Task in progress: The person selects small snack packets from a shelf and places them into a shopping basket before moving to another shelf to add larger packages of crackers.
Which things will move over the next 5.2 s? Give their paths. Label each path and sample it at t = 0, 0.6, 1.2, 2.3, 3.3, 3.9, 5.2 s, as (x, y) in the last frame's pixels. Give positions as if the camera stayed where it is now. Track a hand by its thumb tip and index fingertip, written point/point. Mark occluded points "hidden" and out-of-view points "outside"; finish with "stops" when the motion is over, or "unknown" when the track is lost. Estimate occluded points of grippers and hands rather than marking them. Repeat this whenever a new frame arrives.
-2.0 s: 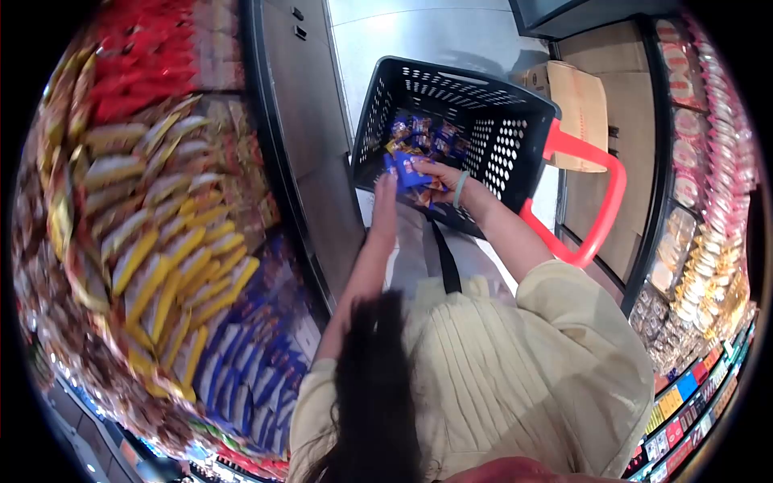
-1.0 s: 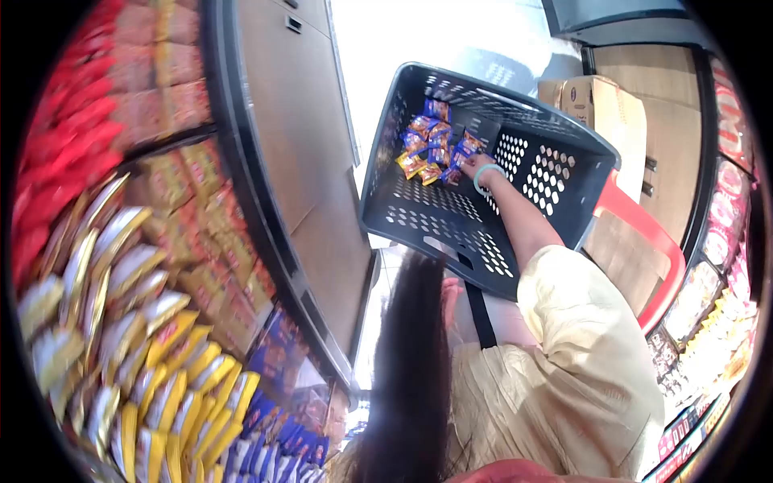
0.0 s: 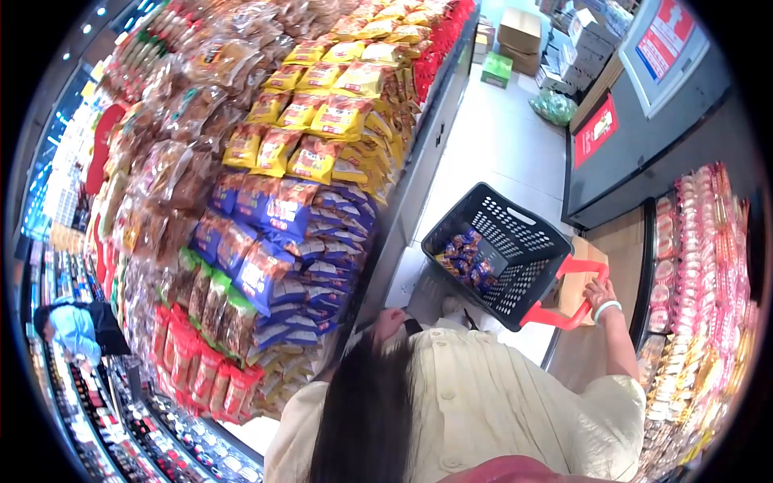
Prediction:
black shopping basket with red handle: (498, 256) (507, 240) (517, 200) (515, 168) (508, 162) (492, 148) (492, 148)
left hand: (404, 315)/(404, 313) (419, 307)/(418, 304) (423, 309)/(424, 308) (422, 312)/(422, 312) (422, 223)/(421, 223) (449, 183)/(447, 183) (426, 160)/(428, 157)
right hand: (591, 304)/(587, 295) (563, 298)/(564, 290) (525, 233)/(530, 225) (557, 193)/(558, 189) (583, 187)/(581, 183) (533, 157)/(525, 155) (362, 118)/(320, 103)

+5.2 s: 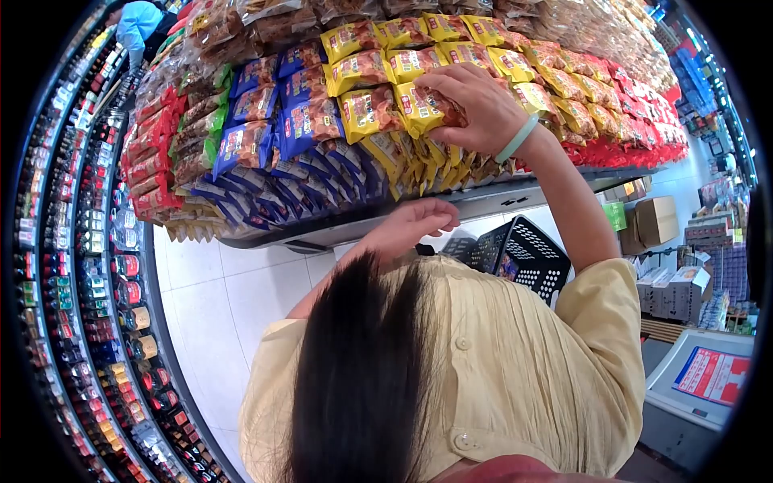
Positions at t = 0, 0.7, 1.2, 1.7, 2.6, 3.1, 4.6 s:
yellow snack packet: (430, 106) (456, 165) (457, 208) (449, 223) (463, 232) (481, 227) (467, 241)
gold snack packet: (488, 100) (488, 100) (488, 100) (480, 100) (462, 207) (465, 214) (466, 220)
gold snack packet: (535, 100) (535, 100) (535, 100) (535, 100) (535, 100) (533, 101) (482, 193)
left hand: (448, 218)/(456, 216) (445, 182)/(465, 171) (464, 201)/(470, 194) (453, 213)/(465, 208) (455, 194)/(481, 190) (472, 213)/(482, 196) (456, 192)/(482, 201)
right hand: (441, 129)/(422, 79) (471, 189)/(459, 141) (504, 161)/(509, 117) (494, 117)/(484, 76) (479, 229)/(471, 189) (544, 132)/(547, 104) (503, 215)/(507, 191)

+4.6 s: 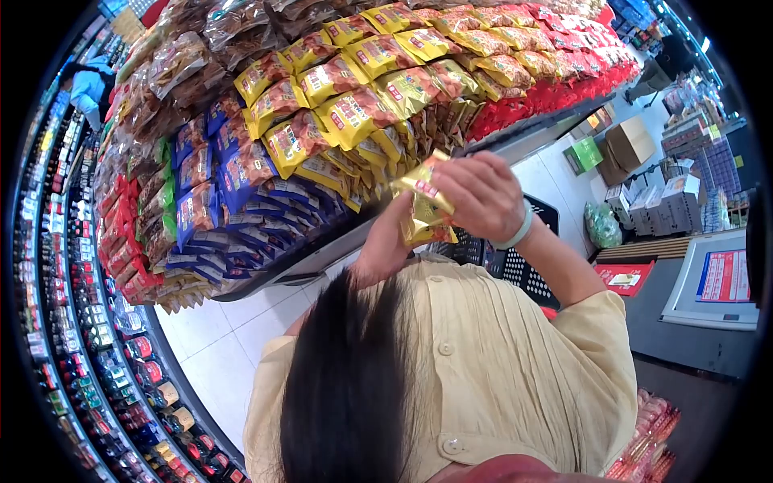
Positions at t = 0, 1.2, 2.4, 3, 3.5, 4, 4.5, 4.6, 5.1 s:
yellow snack packet: (432, 231) (453, 250) hidden hidden hidden hidden hidden hidden hidden
gold snack packet: (424, 211) (456, 229) hidden hidden hidden hidden hidden hidden hidden
gold snack packet: (428, 181) (471, 230) (498, 260) hidden hidden hidden hidden hidden hidden
yellow snack packet: (274, 107) (274, 107) (274, 107) (274, 107) (274, 107) (274, 107) (274, 107) (274, 107) (290, 99)
left hand: (401, 188)/(433, 188) (463, 232)/(470, 227) (416, 286)/(413, 290) (437, 275)/(435, 276) (433, 247)/(431, 245) (418, 229)/(418, 232) (389, 229)/(395, 226) (384, 230)/(392, 225) (359, 239)/(375, 228)
right hand: (450, 197)/(444, 173) (471, 242)/(476, 221) (503, 260)/(496, 264) (489, 258)/(488, 261) (516, 214)/(514, 215) (497, 118)/(492, 105) (295, 106)/(277, 78) (279, 117)/(257, 92) (274, 107)/(257, 98)

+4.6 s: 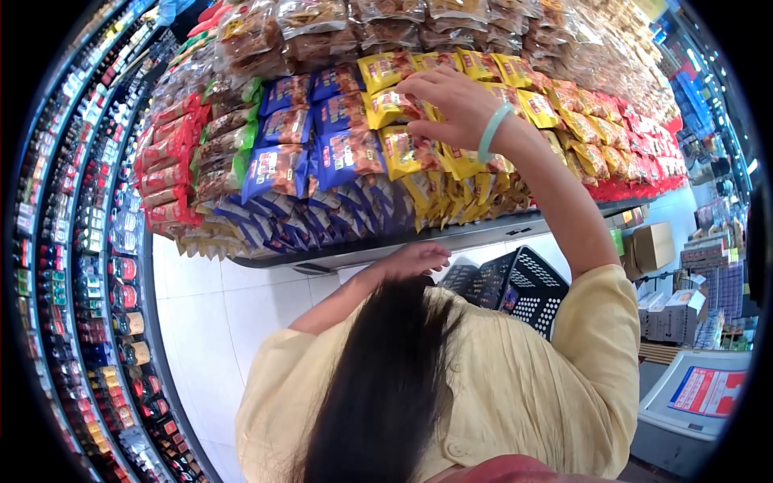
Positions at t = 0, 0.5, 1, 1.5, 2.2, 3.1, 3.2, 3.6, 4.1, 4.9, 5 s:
yellow snack packet: (391, 107) (387, 103) (387, 96) (432, 196) (452, 244) (436, 251) (436, 250) (437, 246) (448, 243) hidden hidden
yellow snack packet: (449, 106) (449, 106) (449, 106) (449, 106) (449, 106) (446, 96) (444, 92) (442, 91) (450, 203) (440, 261) (429, 261)
left hand: (442, 260)/(447, 257) (435, 263)/(446, 258) (437, 255)/(449, 254) (426, 208)/(462, 199) (458, 238)/(471, 226) (435, 241)/(454, 233) (437, 242)/(454, 234) (437, 233)/(454, 227) (417, 214)/(463, 213) (436, 253)/(452, 243) (422, 255)/(443, 243)
right hand: (415, 121)/(403, 87) (406, 108)/(392, 90) (406, 93)/(398, 84) (462, 216)/(454, 191) (466, 132)/(464, 95) (452, 106)/(440, 83) (453, 102)/(444, 82) (457, 98)/(452, 83) (476, 227)/(464, 201) (412, 93)/(404, 68) (406, 82)/(393, 60)

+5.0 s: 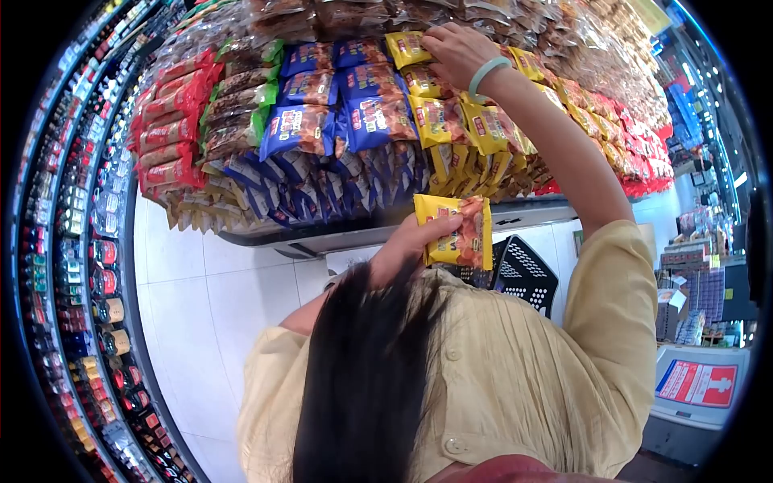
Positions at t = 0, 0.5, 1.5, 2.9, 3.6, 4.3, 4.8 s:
yellow snack packet: (408, 48) (407, 52) (467, 219) (445, 234) (456, 240) hidden hidden
yellow snack packet: (462, 50) (462, 50) (462, 50) (450, 51) (505, 218) (510, 275) (504, 276)
left hand: (460, 219)/(472, 212) (457, 221)/(466, 207) (432, 187)/(483, 204) (445, 219)/(459, 211) (473, 223)/(487, 233) (514, 263)/(519, 262) (521, 247)/(513, 260)
right hand: (435, 60)/(425, 38) (437, 60)/(426, 47) (501, 244)/(500, 217) (472, 58)/(463, 45) (523, 236)/(525, 212) (517, 282)/(556, 265) (520, 274)/(513, 264)

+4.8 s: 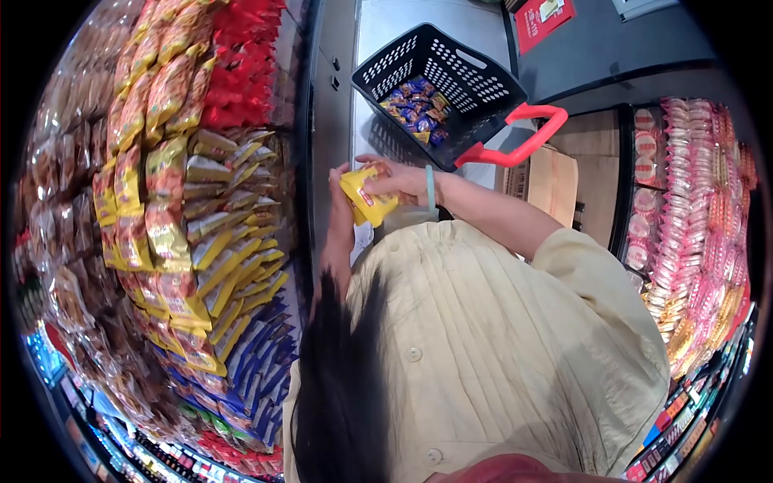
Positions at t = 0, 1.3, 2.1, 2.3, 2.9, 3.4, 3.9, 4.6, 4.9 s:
yellow snack packet: (368, 193) (447, 104) hidden hidden hidden hidden hidden hidden hidden
yellow snack packet: (147, 195) (147, 195) (147, 195) (147, 195) (147, 195) (147, 195) (143, 207) (159, 243) (286, 256)
left hand: (329, 171)/(352, 163) (404, 175)/(408, 182) (388, 211)/(391, 213) (375, 206)/(376, 206) (343, 227)/(347, 222) (320, 260)/(321, 245) (303, 297)/(306, 273) (269, 320)/(271, 284) (256, 342)/(246, 293)
right hand: (364, 188)/(358, 165) (453, 100)/(450, 108) (411, 120)/(412, 122) (405, 107)/(406, 108) (196, 163)/(179, 152) (141, 255)/(108, 272) (139, 261)/(116, 273) (156, 343)/(135, 384) (276, 339)/(236, 364)

